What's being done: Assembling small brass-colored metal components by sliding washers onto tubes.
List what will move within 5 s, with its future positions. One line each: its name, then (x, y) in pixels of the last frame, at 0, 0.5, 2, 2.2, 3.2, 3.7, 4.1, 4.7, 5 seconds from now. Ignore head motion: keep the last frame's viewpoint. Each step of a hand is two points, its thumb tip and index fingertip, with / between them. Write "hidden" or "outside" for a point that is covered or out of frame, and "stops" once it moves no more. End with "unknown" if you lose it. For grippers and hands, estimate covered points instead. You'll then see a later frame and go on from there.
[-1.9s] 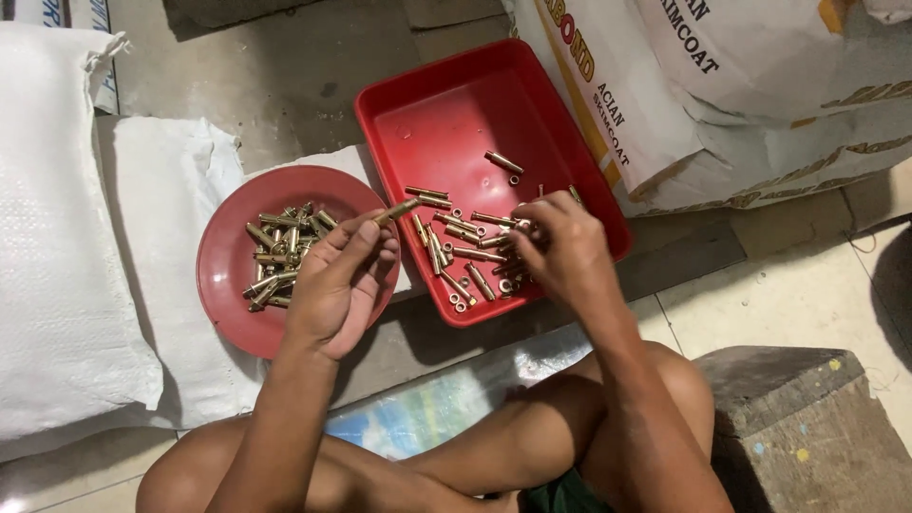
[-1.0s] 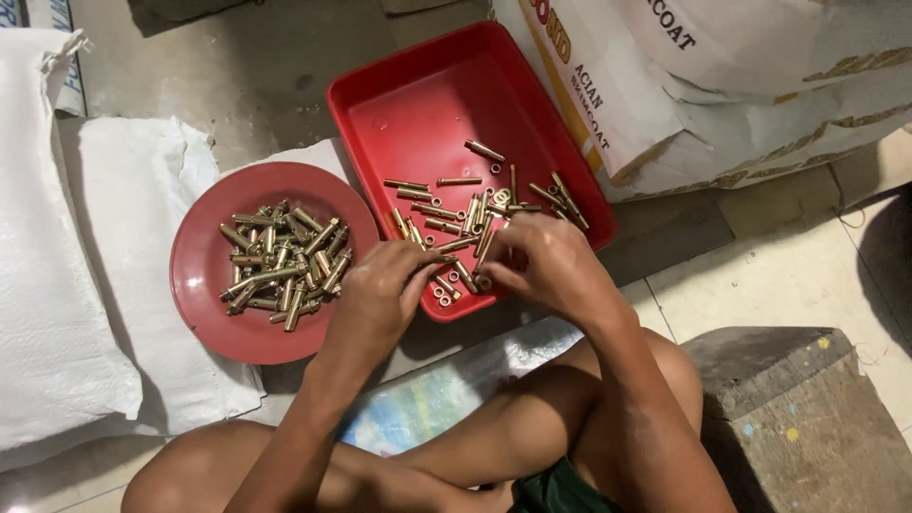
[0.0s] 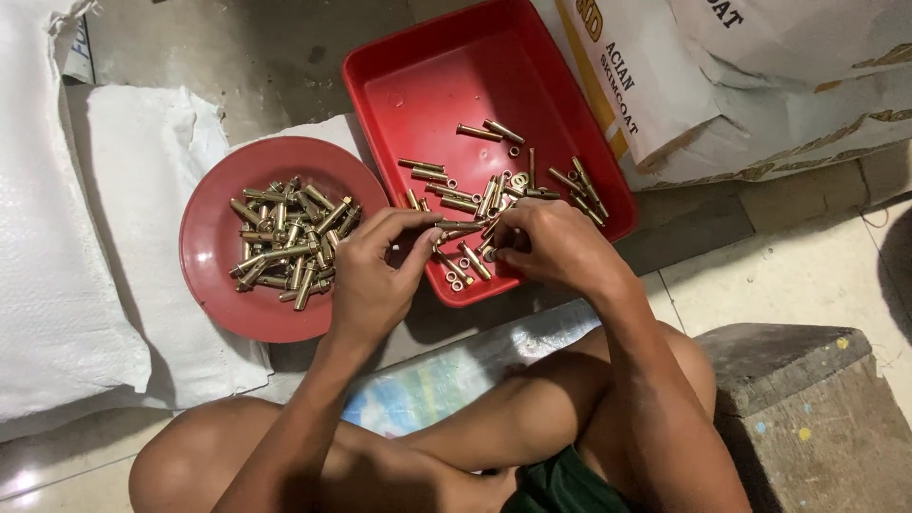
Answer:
brass washer: hidden (493, 214) (478, 219) (458, 215) (464, 222) (470, 221) (463, 212) (474, 221) (474, 223)
left hand: (439, 232)/(443, 223) (436, 232)/(441, 216) (429, 230)/(429, 213) (411, 227)/(421, 211) (418, 229)/(424, 215) (423, 229)/(426, 213) (414, 223)/(418, 206) (427, 228)/(428, 212) (425, 229)/(426, 214)
right hand: (507, 259)/(504, 246) (498, 220)/(507, 212) (519, 244)/(518, 236) (486, 268)/(479, 250) (460, 282)/(463, 272) (463, 277)/(467, 265) (435, 262)/(448, 247) (487, 237)/(491, 211) (490, 235)/(491, 214)

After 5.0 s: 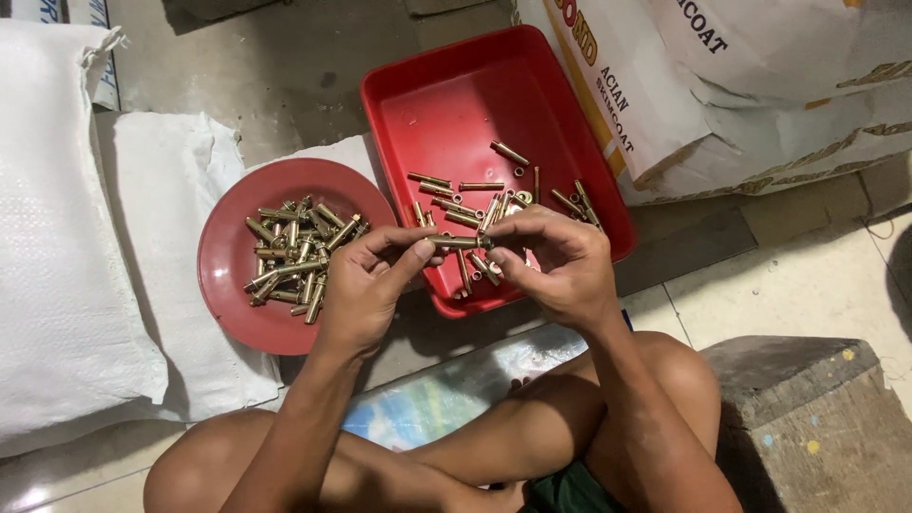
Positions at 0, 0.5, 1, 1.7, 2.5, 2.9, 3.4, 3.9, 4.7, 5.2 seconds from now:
brass sleeve anchor bolt: (455, 241) (461, 240) (468, 242) (473, 243) (478, 246) (476, 252) (458, 238) (415, 227) (419, 236) (413, 263)
brass washer: (477, 241) (487, 237) (491, 233) (496, 240) (503, 244) (500, 255) (483, 242) (429, 230) (432, 234) (423, 263)
small brass nut: (486, 241) (496, 236) (499, 229) (504, 237) (511, 243) (508, 256) (490, 242) (437, 229) (441, 234) (426, 262)
left hand: (430, 247)/(431, 233) (435, 248)/(440, 231) (444, 260)/(448, 243) (449, 259)/(449, 242) (454, 260)/(457, 245) (451, 261)/(454, 246) (428, 253)/(427, 233) (374, 241)/(376, 222) (382, 246)/(383, 232) (375, 243)/(390, 295)
right hand: (492, 252)/(493, 233) (498, 243)/(498, 224) (506, 232)/(501, 215) (501, 247)/(510, 239) (499, 259)/(500, 241) (516, 245)/(519, 266) (508, 221)/(485, 213) (441, 246)/(435, 221) (440, 253)/(432, 227) (423, 272)/(421, 258)

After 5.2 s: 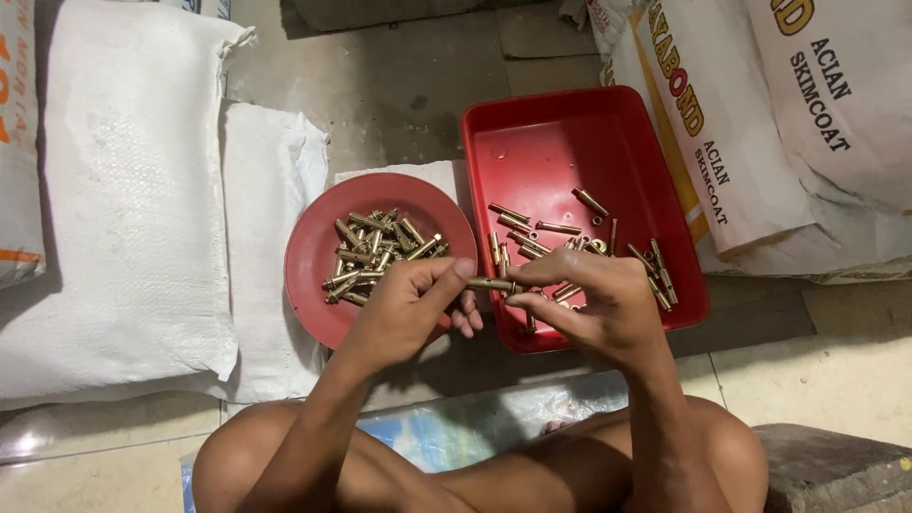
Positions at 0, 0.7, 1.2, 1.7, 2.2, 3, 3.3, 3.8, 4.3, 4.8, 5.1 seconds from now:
brass sleeve anchor bolt: (490, 284) (487, 272) (485, 269) (490, 279) (482, 292) hidden hidden (394, 214) stops
brass washer: (513, 288) (514, 272) (507, 266) (507, 280) (495, 290) hidden hidden hidden hidden hidden hidden
small brass nut: (519, 288) (519, 272) (514, 265) (512, 280) (500, 290) hidden hidden hidden hidden hidden hidden
left hand: (469, 262)/(471, 313) (457, 259)/(474, 301) (471, 279)/(473, 263) (476, 271)/(481, 304) (469, 295)/(476, 287) (376, 255)/(370, 215) (457, 269)/(462, 235) (527, 307)/(536, 273) (531, 311)/(537, 278) stops
right hand: (514, 297)/(515, 283) (523, 282)/(520, 267) (516, 278)/(512, 257) (518, 291)/(517, 275) (505, 290)/(500, 281) (518, 253)/(529, 208) (561, 290)/(555, 240) (537, 294)/(541, 267) (586, 270)/(575, 257) (609, 266)/(604, 247) (584, 272)/(582, 255)

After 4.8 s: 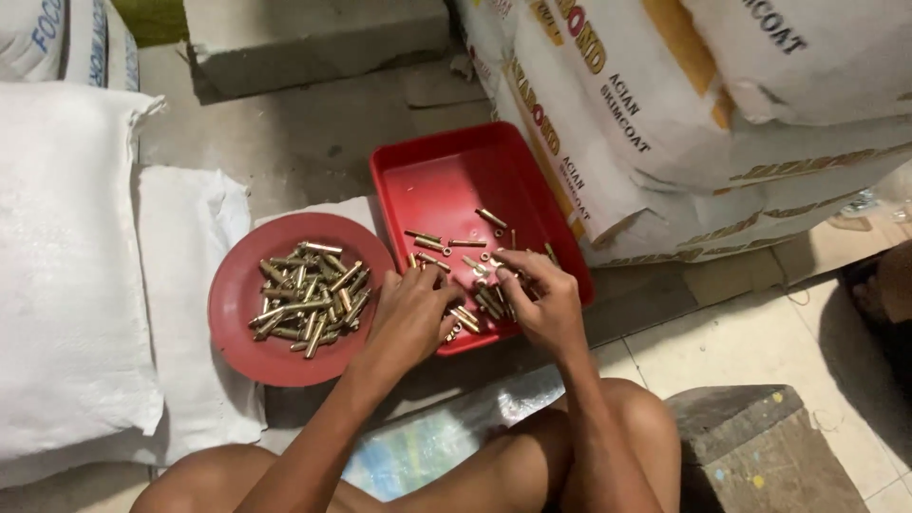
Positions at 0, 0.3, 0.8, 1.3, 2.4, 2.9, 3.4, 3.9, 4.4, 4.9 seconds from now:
left hand: (452, 320)/(456, 298) (452, 323)/(457, 296) (437, 301)/(444, 277) (446, 302)/(445, 292) (450, 319)/(443, 297) (449, 325)/(442, 299) (421, 362)/(419, 329) (440, 328)/(447, 302) (448, 324)/(448, 301) (445, 322)/(446, 294)
right hand: (501, 273)/(495, 257) (484, 281)/(480, 267) (472, 299)/(463, 283) (483, 314)/(476, 279) (471, 285)/(465, 266) (471, 288)/(462, 270) (516, 301)/(513, 301) (497, 310)/(485, 288) (481, 315)/(475, 288) (486, 313)/(484, 289)

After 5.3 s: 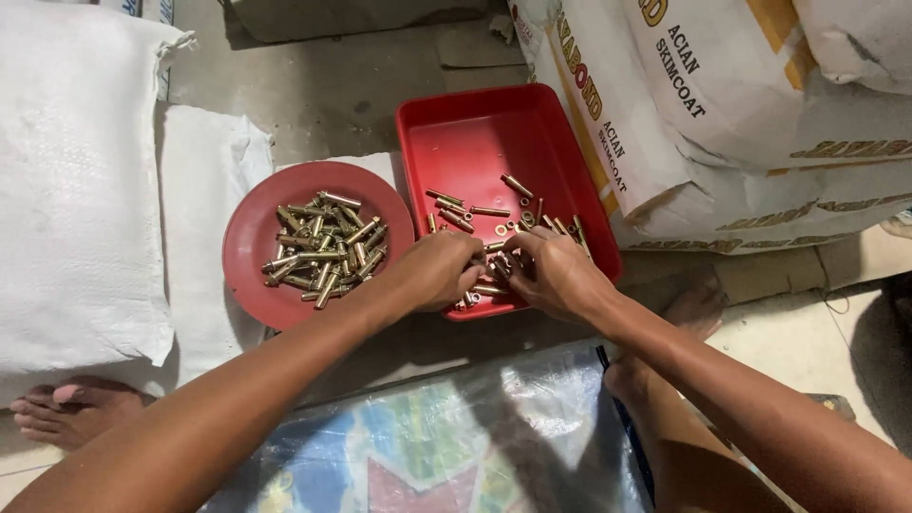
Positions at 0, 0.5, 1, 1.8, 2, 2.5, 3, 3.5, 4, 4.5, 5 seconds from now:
brass threaded bolt: hidden (480, 233) (490, 232) (473, 240) (474, 241) (468, 250) (483, 245) (491, 235) (499, 215) (496, 204) (501, 249)
brass sleeve tube: hidden hidden hidden hidden hidden (488, 249) (502, 237) (516, 227) (516, 217) (501, 210) (501, 252)
left hand: (476, 276)/(477, 267) (479, 241)/(480, 229) (480, 231)/(479, 235) (476, 255)/(471, 239) (470, 253)/(470, 240) (464, 259)/(468, 242) (475, 263)/(485, 240) (478, 247)/(486, 226) (499, 217)/(507, 209) (482, 186)/(492, 197) (504, 230)/(503, 238)
right hand: (514, 272)/(508, 253) (515, 250)/(506, 222) (505, 247)/(505, 226) (502, 274)/(517, 261) (505, 274)/(517, 261) (515, 253)/(500, 243) (528, 235)/(514, 220) (542, 221)/(524, 211) (538, 223)/(523, 202) (526, 229)/(518, 213) (506, 270)/(499, 214)

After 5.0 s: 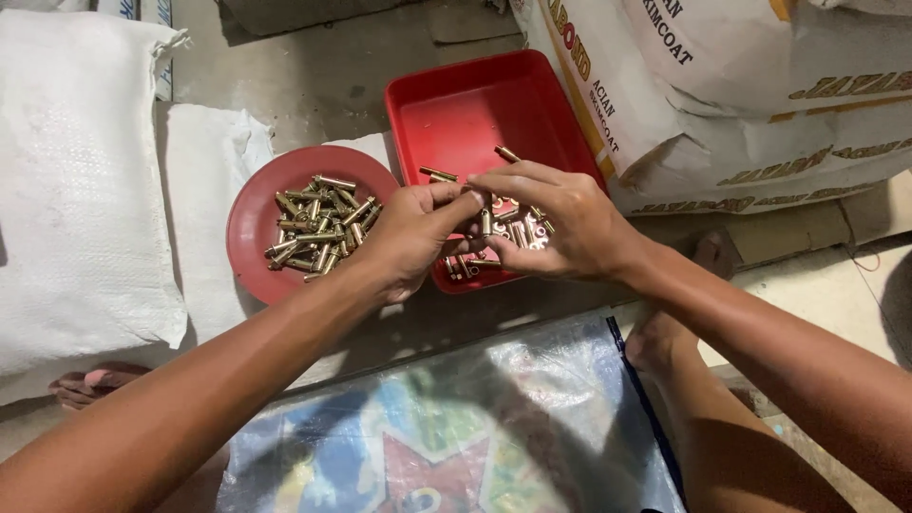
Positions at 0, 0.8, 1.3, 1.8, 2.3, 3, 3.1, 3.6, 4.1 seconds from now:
brass threaded bolt: (486, 218) (479, 204) (470, 217) (463, 190) (474, 189) (467, 188) (468, 187) (470, 190) (466, 208)
brass sleeve tube: (486, 221) (479, 203) (472, 216) (464, 188) (474, 189) (468, 186) (468, 187) (471, 188) (467, 207)
left hand: (488, 198)/(489, 208) (471, 221)/(475, 233) (444, 238)/(456, 228) (445, 208)/(458, 191) (455, 207)/(471, 192) (444, 205)/(463, 191) (444, 206)/(463, 192) (448, 207)/(465, 194) (450, 224)/(460, 214)
right hand: (491, 237)/(479, 180) (486, 227)/(477, 186) (546, 247)/(546, 233) (534, 219)/(527, 211) (524, 229)/(528, 218) (530, 229)/(536, 221) (533, 232)/(544, 220) (543, 234)/(555, 225) (554, 242)/(567, 235)

